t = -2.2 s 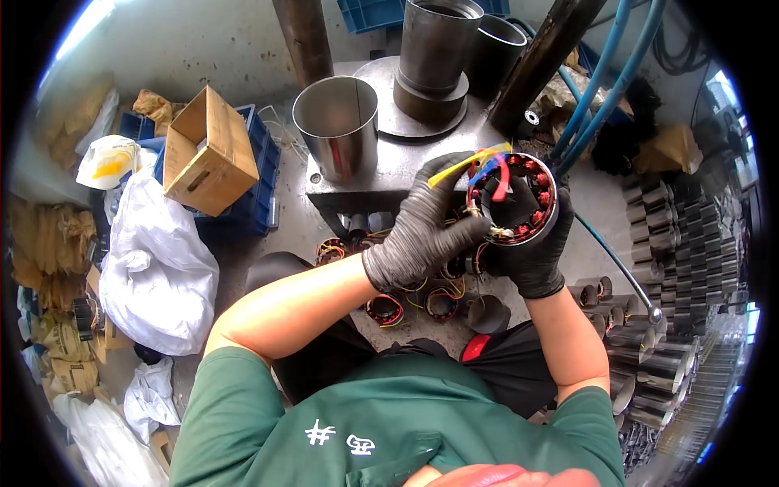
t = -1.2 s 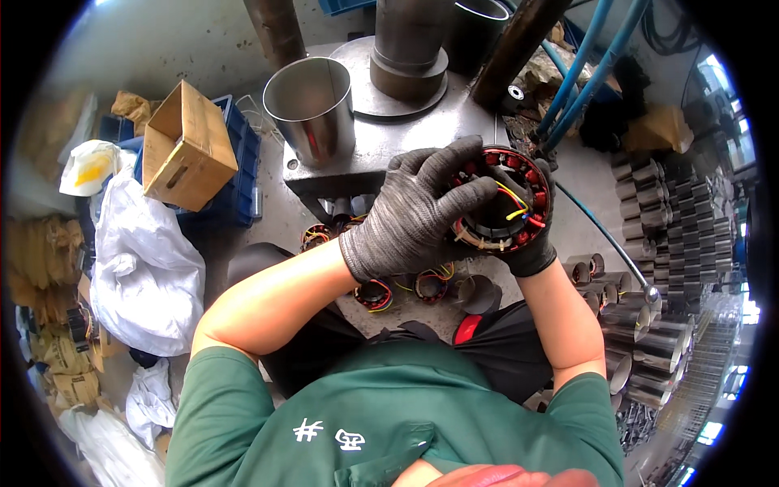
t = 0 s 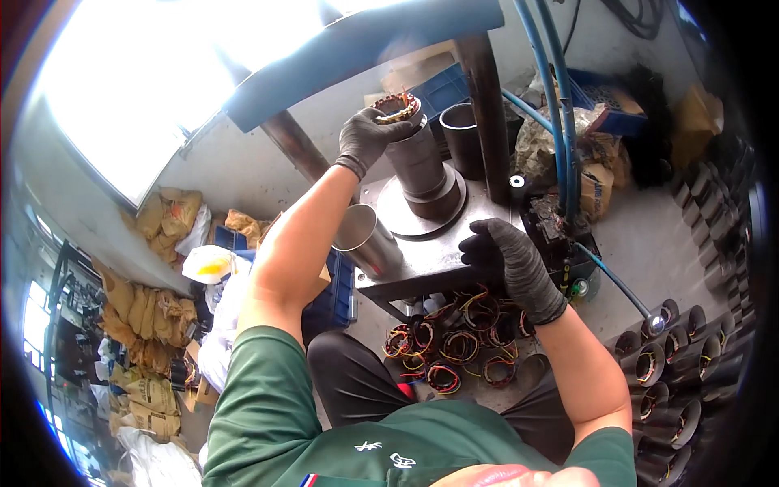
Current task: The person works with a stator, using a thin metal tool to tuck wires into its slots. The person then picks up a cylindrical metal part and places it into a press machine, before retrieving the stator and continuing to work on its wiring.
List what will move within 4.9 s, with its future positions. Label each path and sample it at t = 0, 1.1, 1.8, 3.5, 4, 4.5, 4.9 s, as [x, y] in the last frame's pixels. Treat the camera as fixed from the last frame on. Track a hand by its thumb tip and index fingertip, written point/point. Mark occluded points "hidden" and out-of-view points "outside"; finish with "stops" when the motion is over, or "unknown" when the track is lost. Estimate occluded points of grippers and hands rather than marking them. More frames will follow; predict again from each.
shiny steel sleeve: [366, 240] [366, 240] [366, 240] [366, 227] [353, 103] [380, 85] [384, 88]
blue press lever with ball knob: [617, 281] [617, 281] [617, 281] [612, 227] [611, 235] stops
left hand: [411, 122]/[397, 116] [400, 133]/[391, 122] [400, 130]/[394, 122] [352, 246]/[343, 240] [330, 115]/[322, 116] [356, 64]/[347, 70] [365, 65]/[355, 74]
right hand: [493, 222]/[473, 229] [486, 233]/[468, 243] [542, 276]/[539, 245] [664, 181]/[675, 170] [660, 202]/[670, 191] stops

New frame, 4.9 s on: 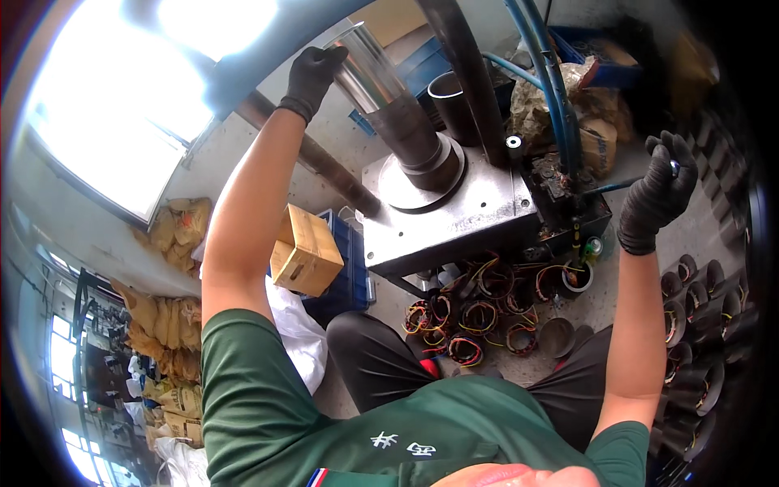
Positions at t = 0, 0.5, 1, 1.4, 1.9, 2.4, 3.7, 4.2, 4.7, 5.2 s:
blue press lever with ball knob: [618, 186] [627, 200] [606, 234] [606, 252] [606, 249] [603, 241] [597, 225] [610, 214] [600, 242] [601, 248]
left hand: [342, 51]/[335, 60] [357, 92]/[330, 82] [440, 188]/[424, 169] [442, 176]/[414, 153] [440, 181]/[417, 158] stops
right hand: [662, 147]/[670, 133] [676, 160]/[671, 129] [647, 287]/[635, 263] [633, 331]/[636, 323] [635, 324]/[640, 316] [643, 310]/[642, 306] [657, 242]/[654, 221] [663, 204]/[652, 185] [639, 311]/[636, 307] [638, 325]/[634, 321]

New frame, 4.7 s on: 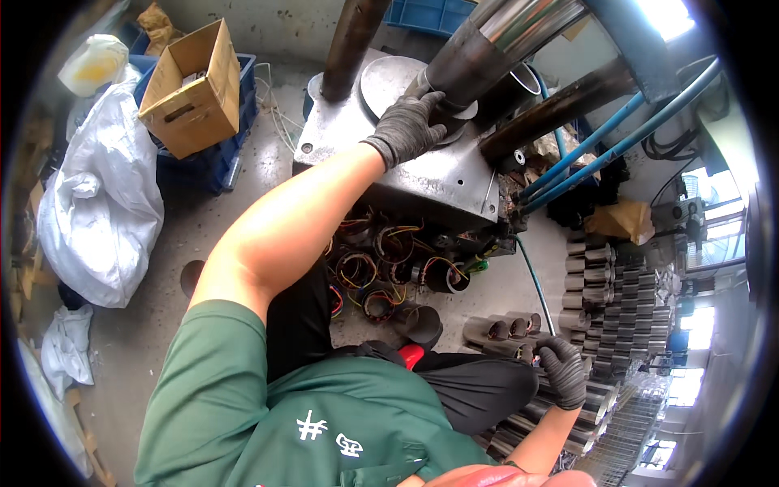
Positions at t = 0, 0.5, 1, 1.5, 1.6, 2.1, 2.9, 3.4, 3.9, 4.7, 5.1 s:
right hand: [542, 351]/[538, 346] [535, 360]/[531, 355] [536, 358]/[533, 354] [536, 357]/[532, 351] [538, 356]/[534, 344] [546, 349]/[541, 337] [549, 348]/[542, 339] [552, 348]/[547, 337] [546, 348]/[541, 340] [555, 346]/[549, 334] [550, 349]/[541, 343]

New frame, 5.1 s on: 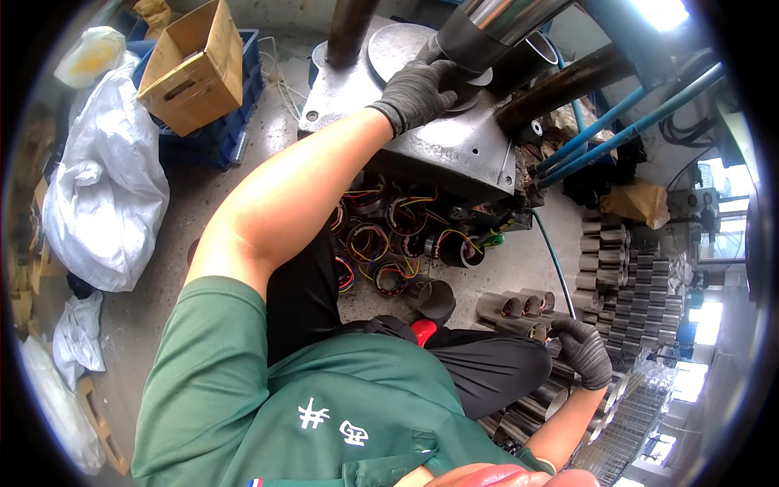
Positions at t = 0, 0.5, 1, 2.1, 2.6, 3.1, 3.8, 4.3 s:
blue press lever with ball knob: [559, 265] [558, 265] [561, 258] [603, 220] [598, 219] [603, 220] [604, 231] [580, 273]
left hand: [453, 96]/[454, 67] [451, 97]/[452, 66] [448, 95]/[446, 62] [398, 238]/[441, 216] [337, 98]/[319, 70] [387, 170]/[391, 127] [452, 176]/[461, 138] [476, 236]/[490, 222]
right hand: [564, 332]/[556, 324] [565, 331]/[559, 324] [579, 321]/[573, 317] [668, 197]/[672, 176] [659, 183]/[658, 186] [655, 184]/[654, 188] [659, 212]/[662, 208] [608, 227]/[622, 201]

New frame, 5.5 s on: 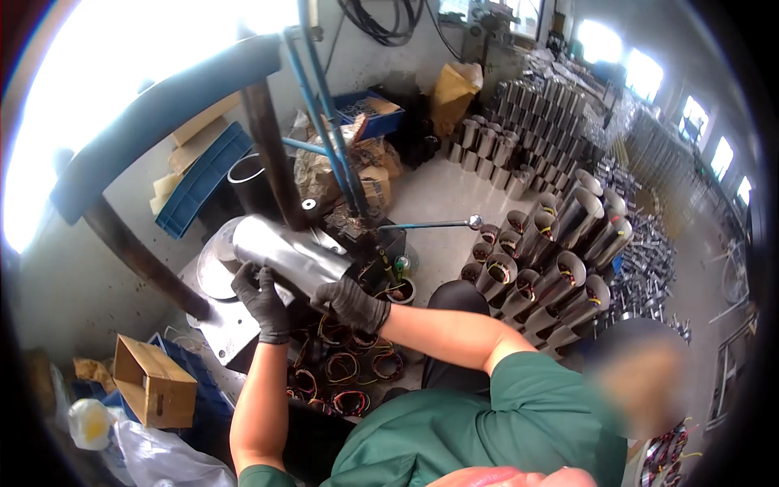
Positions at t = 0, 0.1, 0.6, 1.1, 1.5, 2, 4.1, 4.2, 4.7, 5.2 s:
shiny steel sleeve: [307, 264] [331, 283] [316, 292] [339, 299] [398, 332] [455, 236] hidden hidden hidden hidden
dark steel cylindrical press die: [256, 240] [284, 251] [261, 265] [279, 266] [299, 274] [281, 281] [277, 245] [254, 221] [219, 220] [221, 219]
left hand: [266, 271]/[252, 264] [279, 262]/[265, 249] [249, 248]/[251, 228] [268, 237]/[258, 243] [264, 235]/[245, 236] [263, 247]/[259, 243] [260, 246]/[277, 243] [243, 234]/[262, 221] [241, 239]/[248, 238] [218, 280]/[223, 279]
right hand: [314, 303]/[313, 306] [332, 306]/[328, 305] [342, 279]/[319, 280] [362, 294]/[353, 296] [413, 312]/[405, 316] [459, 212]/[444, 218] [282, 264]/[277, 249] [263, 245]/[257, 229] [225, 206]/[233, 197] [203, 202]/[197, 182]

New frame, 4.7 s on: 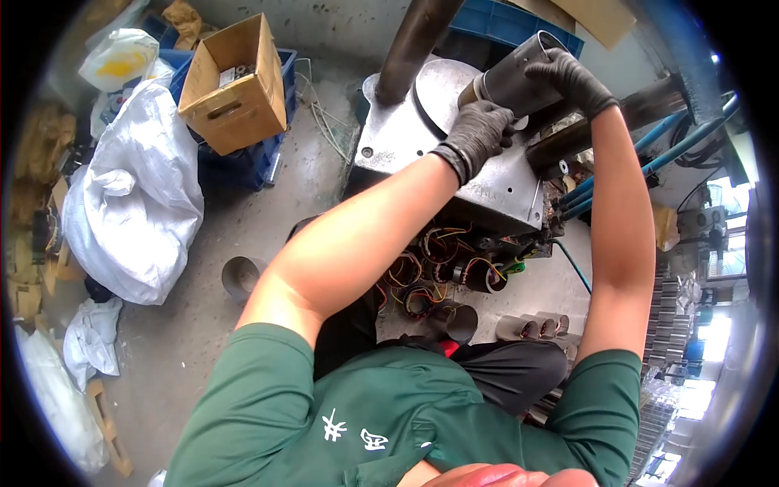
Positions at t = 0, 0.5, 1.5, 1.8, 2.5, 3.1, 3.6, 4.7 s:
wound stator with coloured wires: hidden hidden hidden hidden [533, 225] [530, 220] [514, 192] [515, 204]
left hand: [516, 112]/[516, 119] [463, 106]/[461, 109] [455, 85]/[446, 92] [468, 94]/[464, 104] [510, 186]/[501, 160] [519, 226]/[508, 195] [501, 200]/[496, 165] [503, 167]/[504, 172]
right hand: [526, 73]/[531, 75] [519, 44]/[529, 27] [400, 285]/[391, 267] [403, 283]/[397, 264] [569, 218]/[557, 226] [566, 227]/[541, 214] [548, 220]/[544, 205] [524, 234]/[544, 212]

